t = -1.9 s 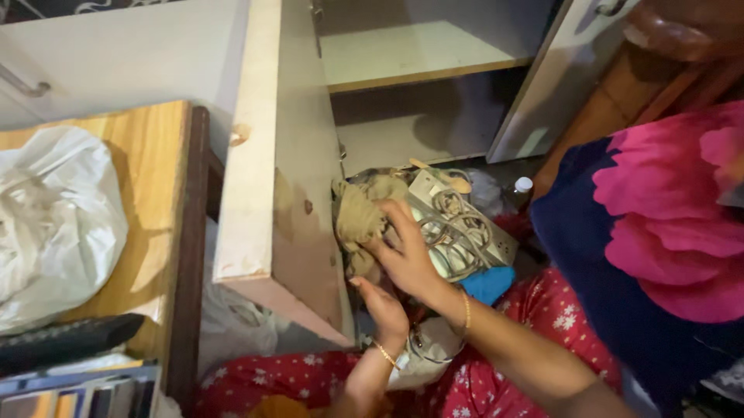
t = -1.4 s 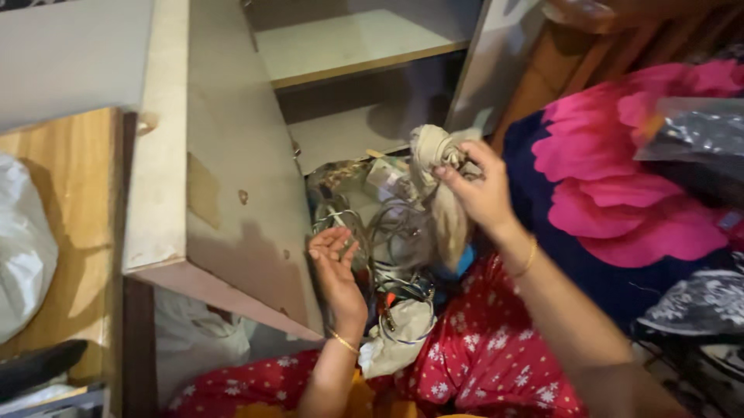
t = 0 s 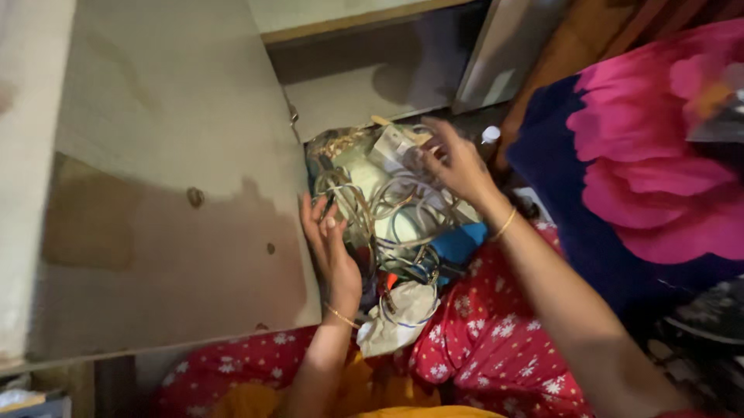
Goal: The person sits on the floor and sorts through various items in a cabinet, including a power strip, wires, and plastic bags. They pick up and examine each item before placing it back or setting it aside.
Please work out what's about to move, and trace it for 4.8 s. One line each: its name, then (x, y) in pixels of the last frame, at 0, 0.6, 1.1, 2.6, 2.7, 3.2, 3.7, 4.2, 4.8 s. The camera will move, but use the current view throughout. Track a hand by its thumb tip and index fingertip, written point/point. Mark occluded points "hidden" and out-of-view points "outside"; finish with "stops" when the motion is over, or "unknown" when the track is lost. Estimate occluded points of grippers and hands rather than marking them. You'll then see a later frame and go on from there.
white power strip with cord: (421, 172) (422, 165) (439, 152) (384, 203) (373, 207) (383, 224) (365, 297) (364, 287) (374, 258)
left hand: (328, 219)/(308, 194) (332, 219)/(322, 196) (342, 220)/(325, 193) (377, 248)/(341, 226) (372, 247)/(337, 224) (366, 251)/(333, 228) (349, 264)/(328, 231) (314, 247)/(311, 216) (369, 242)/(361, 218)
right hand: (423, 154)/(429, 115) (429, 197)/(442, 158) (442, 184)/(458, 136) (463, 230)/(475, 199) (492, 224)/(501, 195) (458, 261)/(458, 197) (439, 217)/(450, 196) (441, 217)/(455, 166) (415, 268)/(422, 263)

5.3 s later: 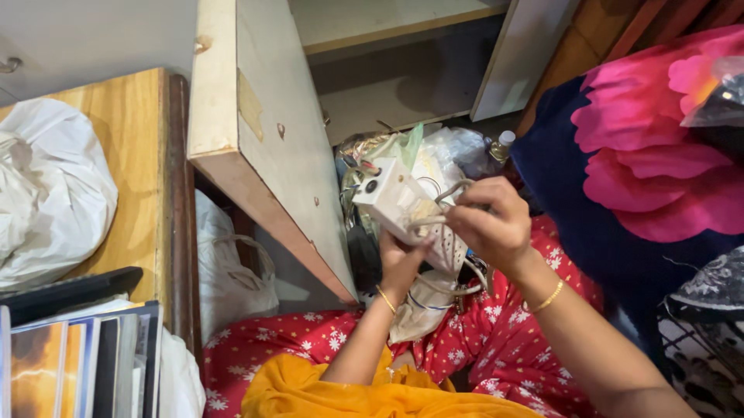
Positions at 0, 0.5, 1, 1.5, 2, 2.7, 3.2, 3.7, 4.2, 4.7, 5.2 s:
white power strip with cord: (413, 215) (415, 233) (405, 152) (436, 182) (432, 194) (434, 189) (405, 247) (410, 214) (422, 210) (408, 245) (431, 218)
left hand: (431, 240)/(407, 214) (402, 237)/(412, 192) (415, 165)/(369, 142) (434, 200)/(413, 155) (391, 181)/(422, 154) (443, 204)/(405, 169) (376, 232)/(425, 217) (368, 203)/(398, 174) (424, 222)/(396, 183) (375, 221)/(423, 205) (399, 211)/(404, 192)
right hand: (444, 212)/(454, 210) (476, 175)/(477, 156) (443, 278)/(431, 264) (542, 159)/(577, 147) (425, 241)/(428, 223) (519, 240)/(517, 225) (525, 130)/(528, 150) (454, 250)/(450, 241) (499, 278)/(512, 263) (429, 214)/(429, 210) (427, 297)/(436, 272)

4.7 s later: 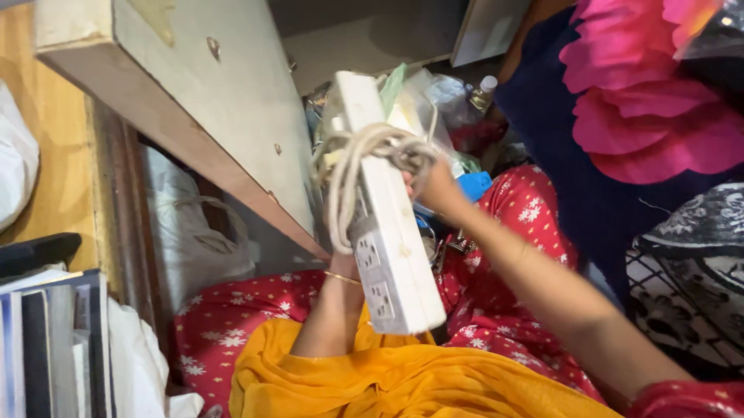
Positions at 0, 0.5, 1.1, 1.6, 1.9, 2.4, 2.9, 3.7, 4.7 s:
white power strip with cord: (381, 207) (402, 176) (397, 167) (384, 155) (402, 171) (388, 179) (420, 191) (651, 106) hidden
left hand: (341, 182)/(391, 161) (368, 171)/(374, 151) (405, 187)/(371, 143) (416, 219)/(352, 137) (409, 196)/(359, 144) (385, 191)/(354, 144) (378, 197)/(349, 130) (426, 210)/(432, 195) (410, 211)/(409, 191)
right hand: (403, 173)/(404, 169) (402, 258)/(410, 232) (474, 277)/(466, 244) (442, 214)/(446, 203) (438, 212)/(440, 186) (429, 228)/(441, 183) (452, 229)/(451, 178) outside/(686, 95) outside

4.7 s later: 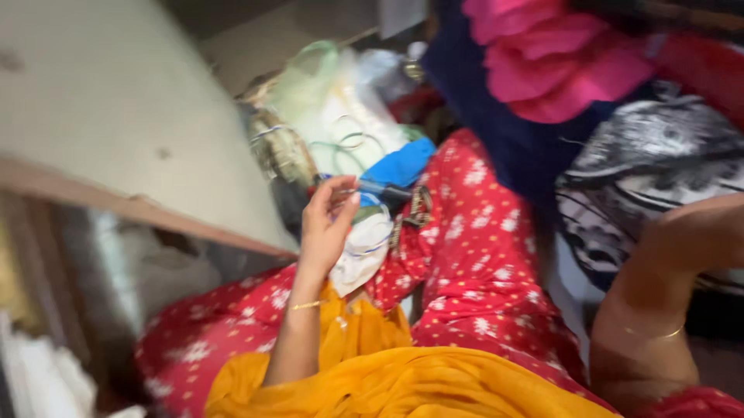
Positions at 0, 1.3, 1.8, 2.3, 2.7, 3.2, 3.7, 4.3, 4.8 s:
black adapter bundled with yellowish tubing: (282, 174) (282, 174) (301, 150) (380, 136) (364, 146) (348, 160) (351, 163) (324, 165) (320, 178)
green tube with black fitting: (358, 172) (376, 76) (348, 89) stops
blue and white twisted wire: hidden (300, 156) (290, 116) (307, 118) (308, 92) stops
left hand: (355, 201)/(351, 182) (342, 180)/(314, 159) (360, 187)/(317, 151) (327, 174)/(318, 156) (357, 173)/(346, 155) (315, 170)/(317, 160) (350, 182)/(332, 168) (330, 192)/(331, 167) (308, 206)/(345, 180)
right hand: (714, 154)/(738, 131) (413, 73)/(414, 75) (336, 148)/(333, 121) (393, 71)/(370, 75) (393, 85)/(362, 87) (360, 123)/(353, 112) (369, 117)/(366, 107) (344, 154)/(331, 125) (353, 136)/(343, 110)

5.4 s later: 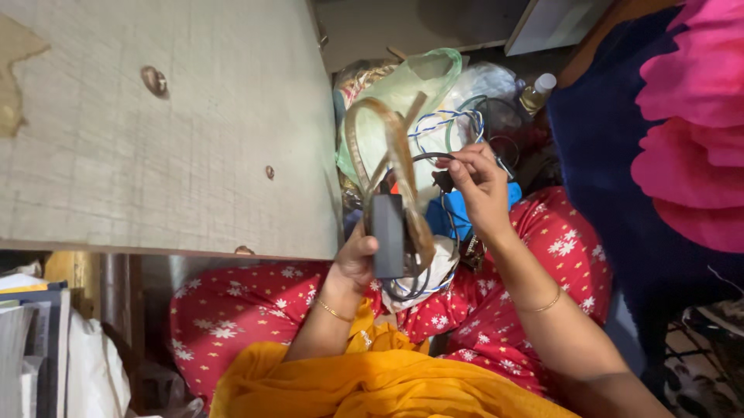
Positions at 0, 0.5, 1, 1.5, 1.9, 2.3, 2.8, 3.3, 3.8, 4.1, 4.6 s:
black adapter bundled with yellowish tubing: (391, 209) (396, 199) (408, 190) (374, 205) (377, 206) (374, 218) (394, 263) (371, 314) (410, 292) stops
pale green plastic bag with papers: (401, 116) (401, 116) (401, 116) (401, 116) (401, 116) (401, 116) (401, 116) (401, 142) (431, 144) (428, 127) (463, 132)
left hand: (377, 242)/(408, 198) (378, 208)/(401, 177) (384, 201)/(393, 177) (375, 230)/(383, 193) (383, 236)/(373, 186) (392, 243)/(367, 201) (403, 312)/(391, 253) (376, 318)/(352, 267) (430, 152)/(384, 100) (385, 130)/(375, 117) (375, 61)/(380, 58)
right hand: (453, 164)/(444, 161) (457, 160)/(436, 155) (423, 212)/(435, 134) (393, 239)/(412, 157) (473, 155)/(496, 122) (462, 177)/(488, 130) (437, 137)/(455, 100) (451, 99)/(450, 99) (419, 203)/(413, 189) (425, 195)/(434, 160) (523, 123)/(584, 80)

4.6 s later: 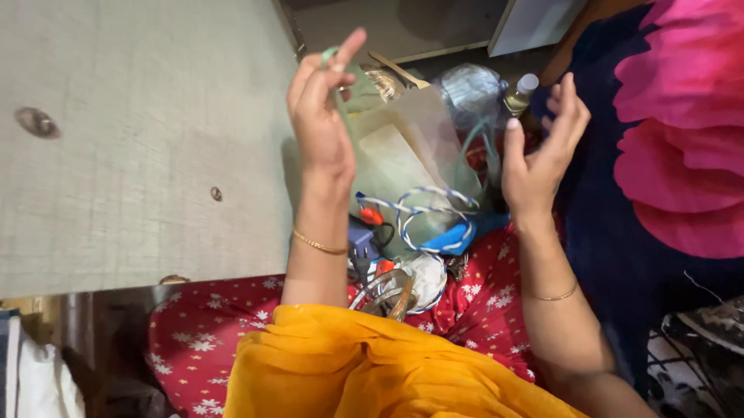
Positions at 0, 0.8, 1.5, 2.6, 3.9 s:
pale green plastic bag with papers: (407, 163) (432, 190) (445, 214) (447, 238) (432, 212)
left hand: (339, 74)/(344, 70) (418, 211)/(397, 158) (439, 291)/(407, 250) (444, 156)/(454, 165) (426, 191)/(427, 204)
right hand: (501, 129)/(559, 85) (445, 169)/(437, 163) (518, 139)/(541, 100) (449, 201)/(454, 190) (479, 290)/(538, 217)

